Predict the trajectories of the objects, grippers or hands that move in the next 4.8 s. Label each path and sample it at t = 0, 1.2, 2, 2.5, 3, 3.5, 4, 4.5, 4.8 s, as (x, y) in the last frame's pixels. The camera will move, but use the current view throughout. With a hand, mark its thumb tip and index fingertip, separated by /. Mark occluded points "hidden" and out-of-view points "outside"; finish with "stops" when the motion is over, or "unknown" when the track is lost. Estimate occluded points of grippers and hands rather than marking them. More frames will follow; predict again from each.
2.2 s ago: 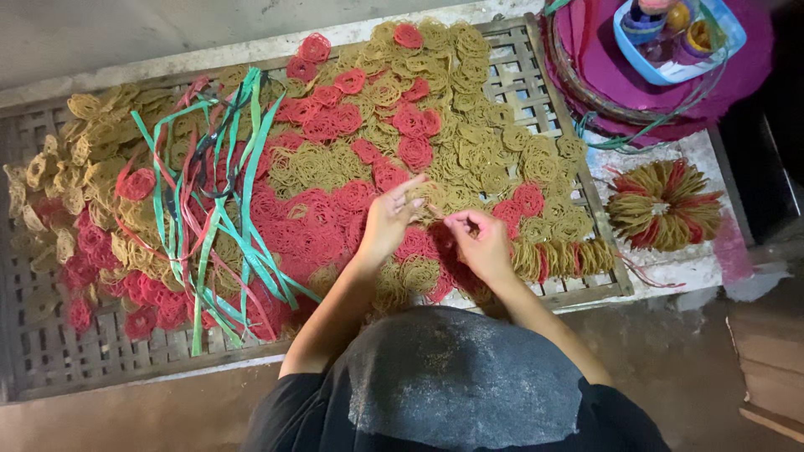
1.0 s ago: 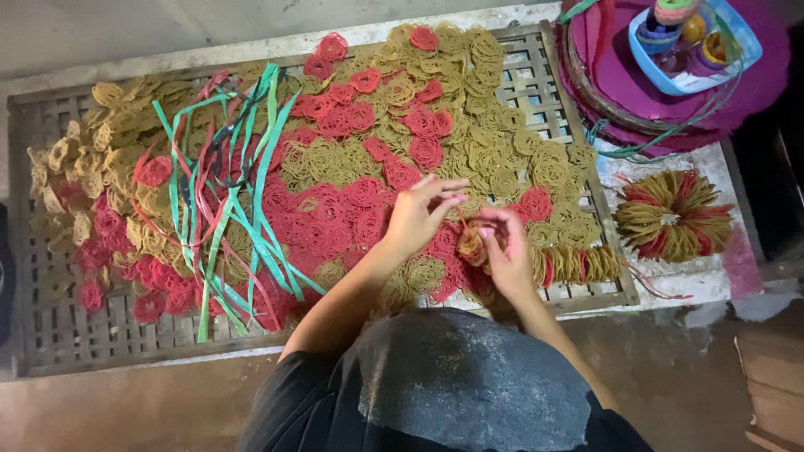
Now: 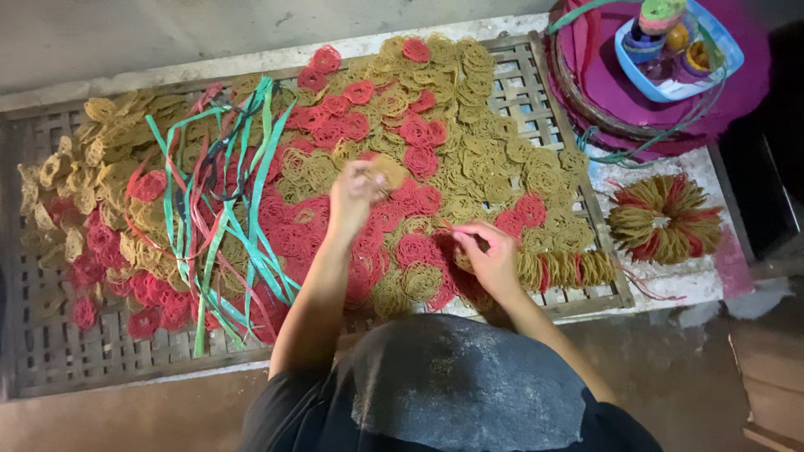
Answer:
yellow noodle cracker: (386, 172) (472, 250) hidden hidden hidden hidden hidden hidden hidden
yellow noodle cracker: hidden hidden (416, 195) (454, 215) (465, 244) (469, 252) hidden hidden hidden
yellow noodle cracker: hidden hidden hidden hidden hidden hidden (424, 214) (459, 222) (461, 237)
left hand: (379, 178)/(374, 169) (468, 235)/(481, 225) (406, 202)/(407, 188) (437, 226)/(444, 209) (463, 229)/(466, 223) (417, 238)/(415, 212) (423, 213)/(419, 207) (439, 225)/(450, 215) (451, 228)/(458, 222)
right hand: (457, 236)/(455, 230) (493, 236)/(494, 218) (456, 235)/(457, 232) (457, 227)/(460, 230) (496, 227)/(495, 213) (490, 233)/(481, 233) (461, 244)/(458, 244) (454, 232)/(451, 236) (481, 229)/(479, 219)

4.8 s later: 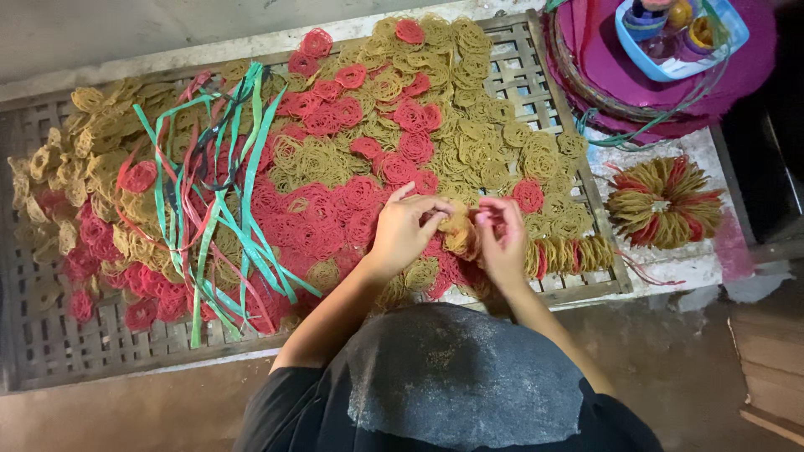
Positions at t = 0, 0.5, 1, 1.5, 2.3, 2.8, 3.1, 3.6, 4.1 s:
yellow noodle cracker: hidden hidden (447, 195) (454, 203) (466, 235) (469, 237) (464, 238) hidden hidden
yellow noodle cracker: hidden hidden hidden hidden hidden (458, 195) (463, 191) (473, 203) (464, 233)
left hand: (446, 214)/(453, 208) (446, 204)/(443, 179) (431, 183)/(442, 185) (442, 202)/(447, 195) (461, 216)/(476, 210) (455, 192)/(471, 186) (460, 186)/(467, 171) (454, 204)/(471, 196) (471, 199)/(483, 187)
right hand: (476, 215)/(474, 205) (478, 218)/(470, 216) (463, 216)/(461, 213) (459, 214)/(459, 215) (483, 219)/(482, 205) (490, 220)/(485, 212) (485, 217)/(480, 215) (471, 211)/(464, 207) (476, 214)/(471, 209)

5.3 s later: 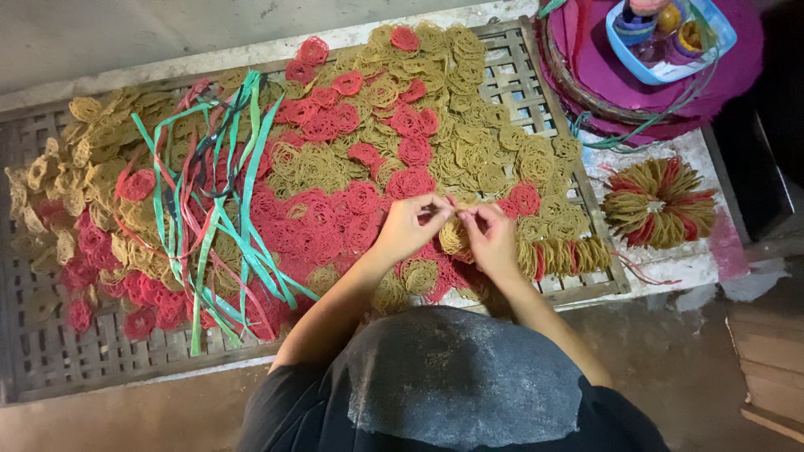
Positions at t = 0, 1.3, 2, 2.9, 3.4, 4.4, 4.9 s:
string of yellow and red noodle crackers: (531, 259) (525, 256) (526, 258) (523, 257) (525, 258) (542, 267) (510, 229)
yellow noodle cracker: (460, 207) (449, 240) hidden hidden hidden hidden hidden
red noodle cracker: hidden (396, 192) (449, 214) (445, 239) hidden hidden hidden
red noodle cracker: hidden hidden hidden (410, 216) (430, 218) (509, 229) (432, 181)
left hand: (446, 212)/(452, 211) (378, 180)/(392, 169) (439, 216)/(449, 203) (405, 219)/(414, 205) (411, 222)/(420, 204) (519, 210)/(531, 206) (398, 143)/(398, 133)
right hand: (463, 214)/(460, 210) (447, 227)/(449, 222) (451, 216)/(455, 211) (451, 223)/(451, 223) (440, 224)/(444, 224) (622, 265)/(622, 259) (611, 250)/(608, 246)

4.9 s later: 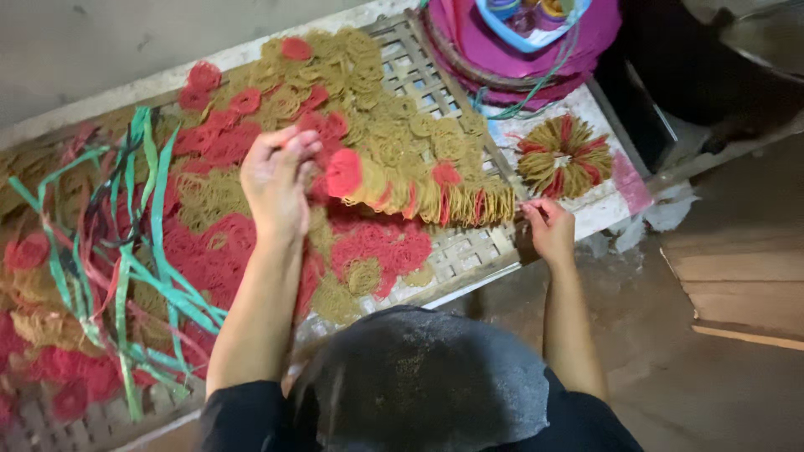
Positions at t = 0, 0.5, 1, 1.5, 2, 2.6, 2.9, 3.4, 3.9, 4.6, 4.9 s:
string of yellow and red noodle crackers: (427, 201) (401, 208) (400, 208) (410, 169) (372, 186) (389, 176) (387, 173) (360, 180) (355, 169) (352, 185) (374, 185)
left hand: (294, 139)/(292, 130) (261, 204)/(249, 191) (298, 197)/(291, 180) (318, 77)/(317, 71) (271, 168)/(279, 165) (376, 151)/(381, 149) (374, 148)/(379, 143) (355, 152)/(364, 146) (325, 133)/(334, 129) (326, 180)/(323, 167) (341, 182)/(349, 167)
right hand: (524, 202)/(522, 199) (511, 192)/(512, 190) (531, 179)/(524, 174) (506, 162)/(500, 159) (462, 144)/(460, 141) (390, 122)/(381, 109) (387, 138)/(377, 134) (373, 155)/(363, 119) (381, 184)/(375, 180) (390, 177)/(389, 182) (412, 174)/(409, 180)

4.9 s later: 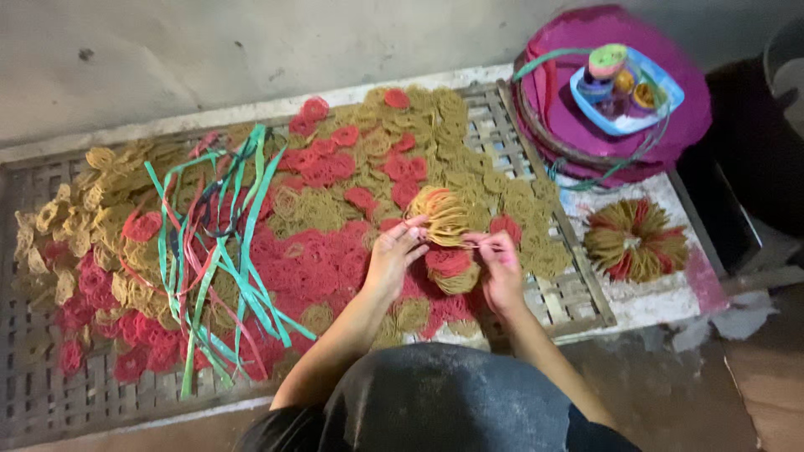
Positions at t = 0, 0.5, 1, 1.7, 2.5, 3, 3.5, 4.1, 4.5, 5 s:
string of yellow and red noodle crackers: (446, 239) (438, 262) (445, 231) (439, 240) (439, 241) (435, 239) (438, 242) (460, 251) (439, 234) (434, 252)
left hand: (416, 229)/(425, 216) (391, 254)/(400, 251) (407, 217)/(414, 223) (393, 222)/(404, 214) (441, 222)/(446, 212) (434, 230)/(439, 221) (419, 219)/(417, 201) (469, 254)/(463, 241) (411, 197)/(442, 210) (384, 216)/(422, 220)
right hand: (486, 236)/(483, 241) (483, 265)/(481, 266) (470, 246)/(469, 246) (483, 242)/(482, 242) (460, 215)/(459, 211) (446, 239)/(456, 223) (462, 242)/(465, 239) (507, 244)/(494, 240) (498, 249)/(505, 220) (475, 252)/(480, 222)

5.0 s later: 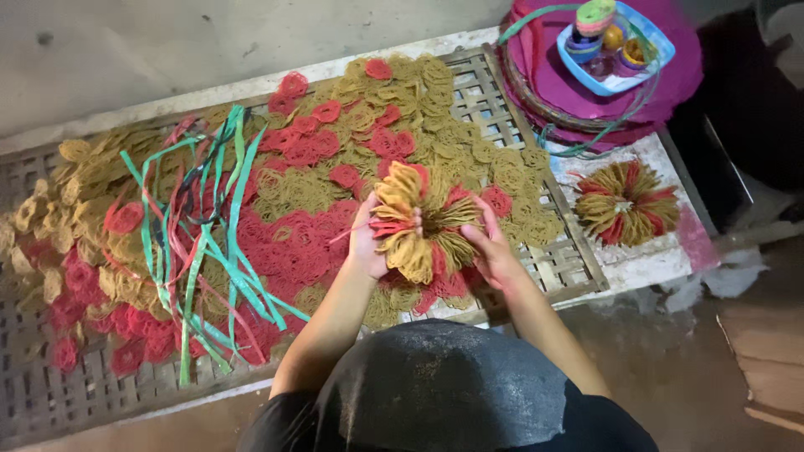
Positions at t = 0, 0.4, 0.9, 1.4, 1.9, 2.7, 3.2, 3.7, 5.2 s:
string of yellow and red noodle crackers: (425, 223) (511, 247) (661, 195) (646, 198) (630, 196) (630, 194) (639, 193) (629, 181) (629, 181)
left hand: (372, 190)/(411, 192) (514, 245)/(499, 214) (463, 247)/(464, 226) (355, 267)/(355, 251) (310, 270)/(309, 256) (331, 269)/(330, 254) (322, 270)/(321, 255) (221, 271)/(181, 267) (167, 244)/(162, 239)
right hand: (466, 222)/(470, 191) (544, 244)/(502, 225) (621, 175)/(643, 182) (507, 254)/(542, 226) (634, 176)/(682, 131) (644, 180)/(637, 120) (599, 209)/(649, 187) (432, 273)/(438, 245) (341, 245)/(333, 237)

